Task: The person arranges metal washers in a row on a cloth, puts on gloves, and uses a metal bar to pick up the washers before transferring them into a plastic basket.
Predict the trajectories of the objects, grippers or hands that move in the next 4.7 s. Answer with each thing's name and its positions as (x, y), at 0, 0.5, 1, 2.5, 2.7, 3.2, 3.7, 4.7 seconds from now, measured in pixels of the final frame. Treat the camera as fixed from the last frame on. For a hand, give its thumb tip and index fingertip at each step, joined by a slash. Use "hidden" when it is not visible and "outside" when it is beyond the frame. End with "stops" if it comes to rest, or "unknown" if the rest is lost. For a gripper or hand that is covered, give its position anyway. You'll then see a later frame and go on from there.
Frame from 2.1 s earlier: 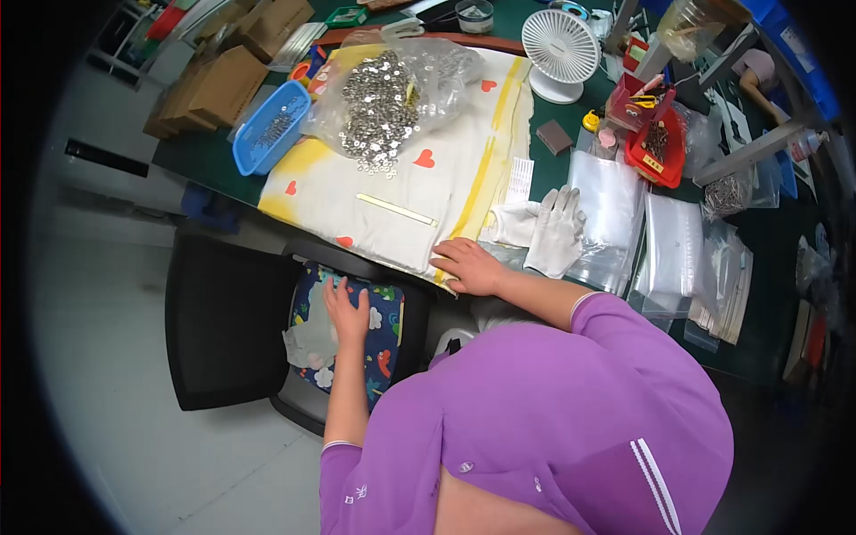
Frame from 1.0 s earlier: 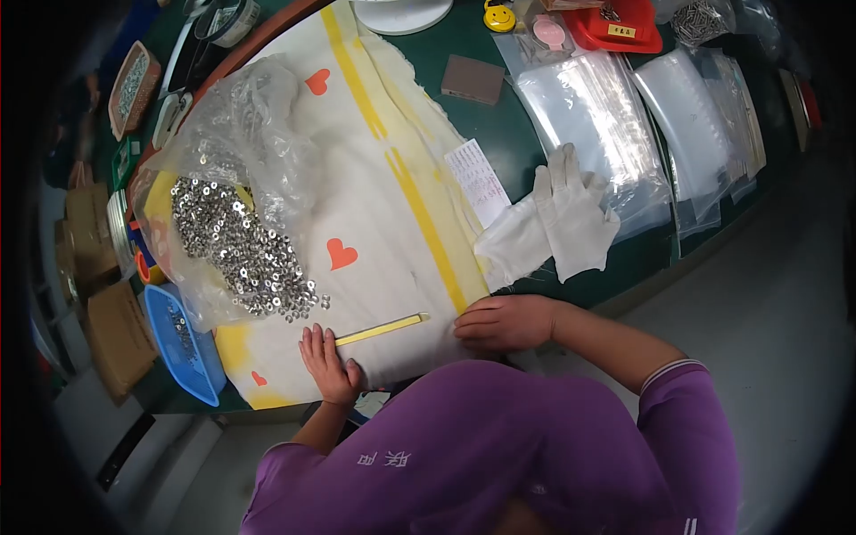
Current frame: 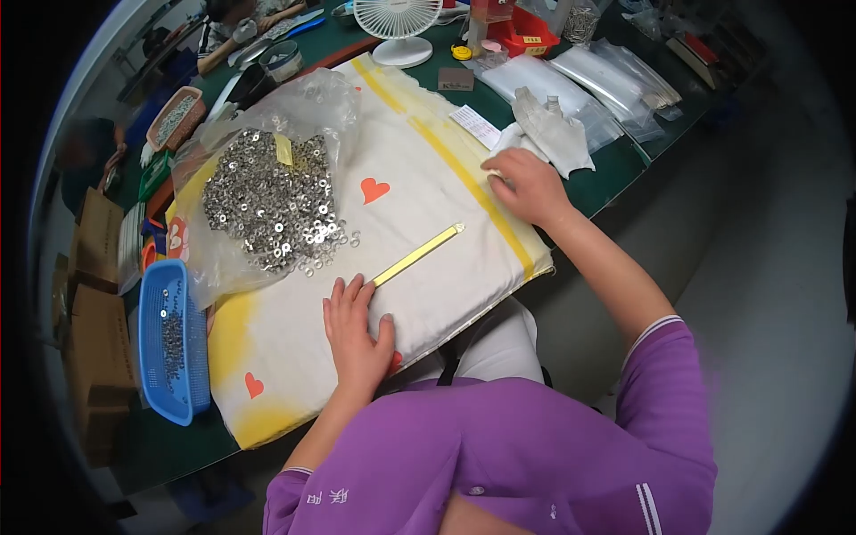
white paper slip: (476, 127) (462, 132) stops
left hand: (383, 321)/(370, 287) (358, 302)/(359, 285) (363, 294)/(368, 286) (362, 290)/(364, 284) (362, 291)/(362, 277) (307, 419)/(273, 395) (236, 439)/(222, 415) (235, 440)/(222, 419)
right hand: (491, 196)/(486, 181) (464, 143)/(465, 107) (469, 144)/(461, 107) (478, 151)/(480, 145) (427, 275)/(425, 269) (442, 298)/(439, 295) (484, 226)/(481, 215) (489, 225)/(485, 218)

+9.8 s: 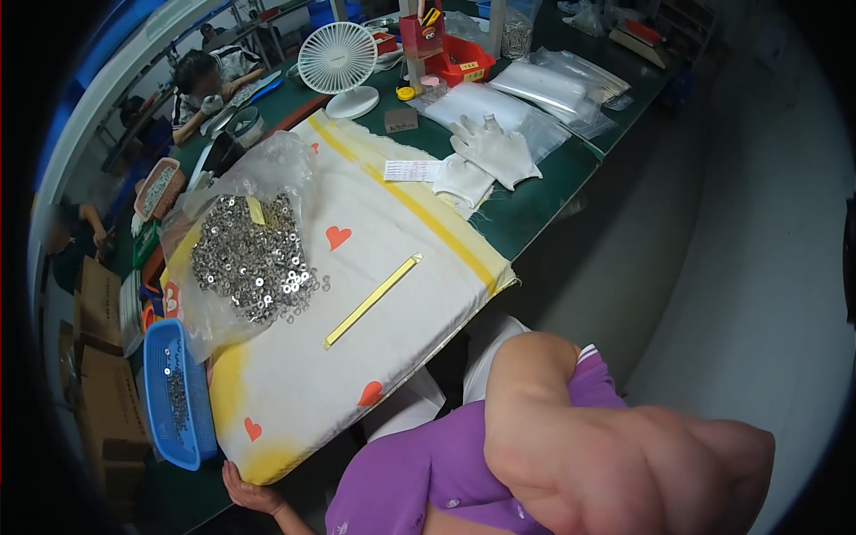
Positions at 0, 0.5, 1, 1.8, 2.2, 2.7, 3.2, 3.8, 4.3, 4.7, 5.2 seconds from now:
left hand: (243, 483)/(229, 465) (242, 482)/(230, 465) (243, 482)/(230, 465) (244, 410)/(242, 393) (341, 347)/(336, 330) (355, 362)/(353, 356) (356, 362)/(352, 365) (347, 348)/(354, 343) (349, 349)/(359, 341) (355, 355)/(359, 356) (395, 385)/(406, 395)

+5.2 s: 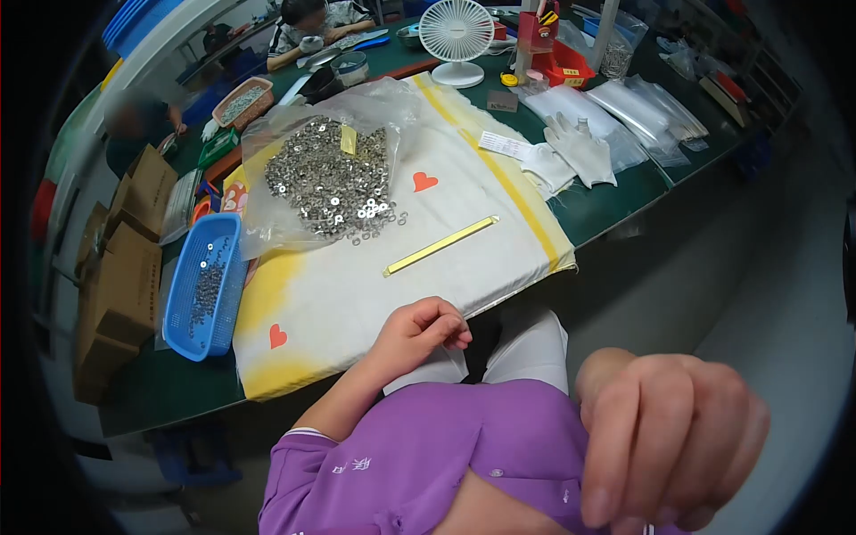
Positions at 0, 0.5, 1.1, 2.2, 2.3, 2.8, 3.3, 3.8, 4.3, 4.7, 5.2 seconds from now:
left hand: (454, 316)/(459, 330) (441, 317)/(439, 348) (443, 333)/(442, 349) (438, 326)/(448, 349) (434, 323)/(444, 352) (440, 321)/(447, 348) (442, 315)/(456, 318) (447, 286)/(455, 270) (443, 286)/(450, 275) (425, 289)/(420, 286) (436, 286)/(443, 286)
right hand: (663, 526)/(692, 494) outside outside/(706, 520) outside/(707, 531) outside/(714, 524) unknown

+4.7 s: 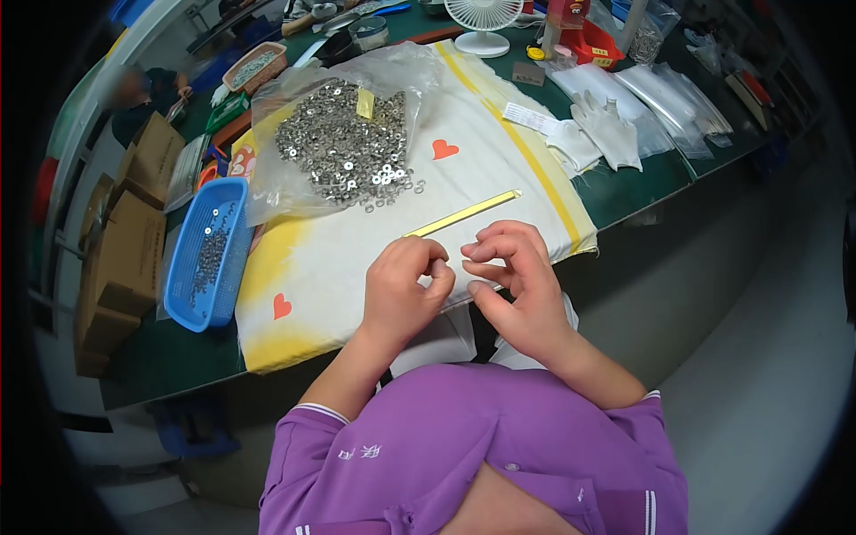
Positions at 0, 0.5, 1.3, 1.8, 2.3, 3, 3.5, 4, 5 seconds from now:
left hand: (444, 263)/(439, 259) (455, 260)/(463, 261) (461, 285)/(461, 277) (465, 278)/(463, 282) (460, 265)/(463, 268) (447, 256)/(462, 268) (443, 255)/(452, 273) (451, 273)/(458, 288) (311, 384)/(312, 388)
right hand: (477, 283)/(477, 251) (489, 272)/(502, 232) (473, 289)/(468, 254) (480, 290)/(472, 249) (469, 278)/(478, 246) (480, 270)/(489, 241) (486, 271)/(484, 237) (484, 286)/(472, 247) (597, 430)/(605, 429)

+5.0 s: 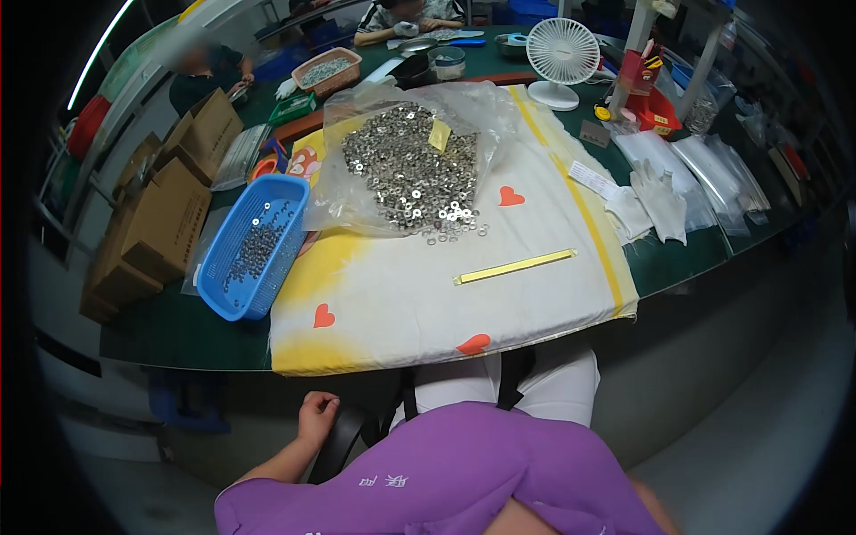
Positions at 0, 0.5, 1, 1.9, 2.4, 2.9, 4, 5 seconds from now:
black office chair: (395, 441) (395, 441) (404, 431) (465, 489) (460, 475) (469, 459) (490, 466) (490, 466)
left hand: (333, 396)/(332, 399) (344, 426)/(347, 409) (337, 428)/(340, 411) (330, 436)/(332, 420) (322, 444)/(322, 428) (317, 440)/(319, 426) (290, 393)/(302, 382) (339, 354)/(327, 308)
right hand: (598, 485)/(605, 485) (599, 479)/(602, 473) (625, 452)/(627, 449) (617, 467)/(613, 468) (609, 453)/(612, 455) (623, 454)/(625, 444) (658, 344)/(647, 361) (640, 275)/(628, 269)

